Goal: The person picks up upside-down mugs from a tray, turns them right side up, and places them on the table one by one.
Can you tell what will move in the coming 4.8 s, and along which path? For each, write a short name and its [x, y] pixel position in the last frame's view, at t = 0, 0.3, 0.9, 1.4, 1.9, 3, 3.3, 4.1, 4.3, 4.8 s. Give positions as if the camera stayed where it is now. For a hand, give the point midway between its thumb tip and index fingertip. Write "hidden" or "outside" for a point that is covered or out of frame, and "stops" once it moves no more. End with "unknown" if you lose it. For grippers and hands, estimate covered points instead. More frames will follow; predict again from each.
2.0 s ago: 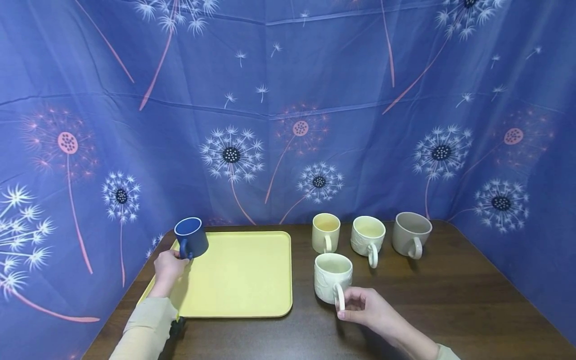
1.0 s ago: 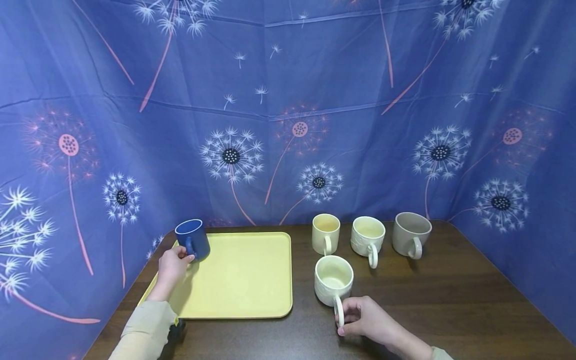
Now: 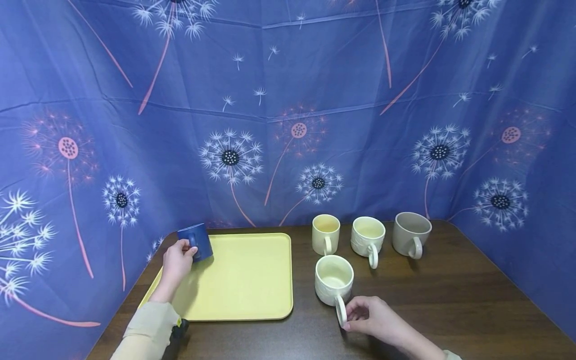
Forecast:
dark blue mug: [196, 243] [201, 246] [210, 250] [223, 251] [235, 254] [278, 282] [289, 289] [301, 307] [303, 312] [308, 316]
left hand: [194, 248] [198, 247] [208, 245] [221, 246] [235, 249] [278, 277] [289, 284] [303, 297] [304, 302] [310, 305]
right hand: [350, 326] [355, 321] [361, 305] [359, 292] [350, 277] [317, 269] [309, 271] [307, 283] [310, 287] [316, 289]

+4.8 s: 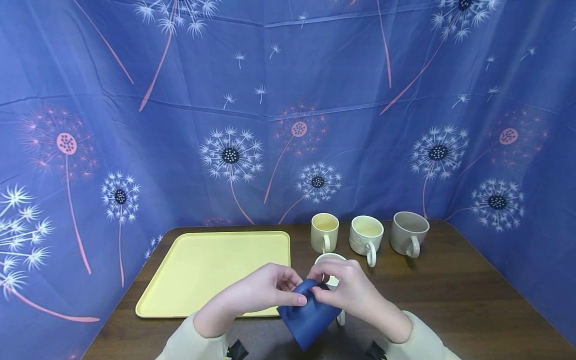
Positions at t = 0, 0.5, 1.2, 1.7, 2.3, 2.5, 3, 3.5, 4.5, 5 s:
dark blue mug: [309, 313] [315, 308] [315, 304] [308, 302] [303, 304] [303, 309] [304, 314] [306, 312] [335, 277] [360, 264]
left hand: [310, 302] [309, 292] [309, 286] [309, 284] [313, 285] [315, 289] [317, 291] [316, 288] [288, 276] [272, 278]
right hand: [317, 286] [323, 282] [327, 282] [326, 285] [325, 290] [324, 294] [319, 300] [320, 299] [365, 280] [388, 274]

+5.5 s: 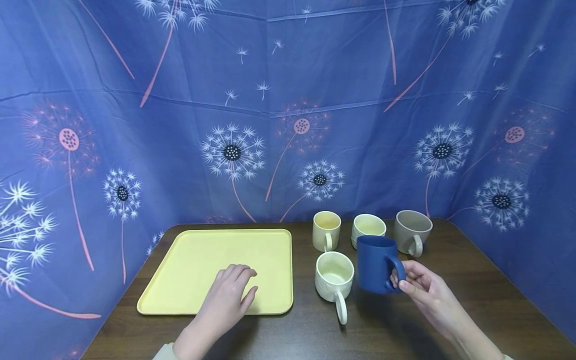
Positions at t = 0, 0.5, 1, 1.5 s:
dark blue mug: [378, 265] [380, 273] [380, 277] [381, 279]
right hand: [405, 280] [402, 291] [401, 300] [405, 310]

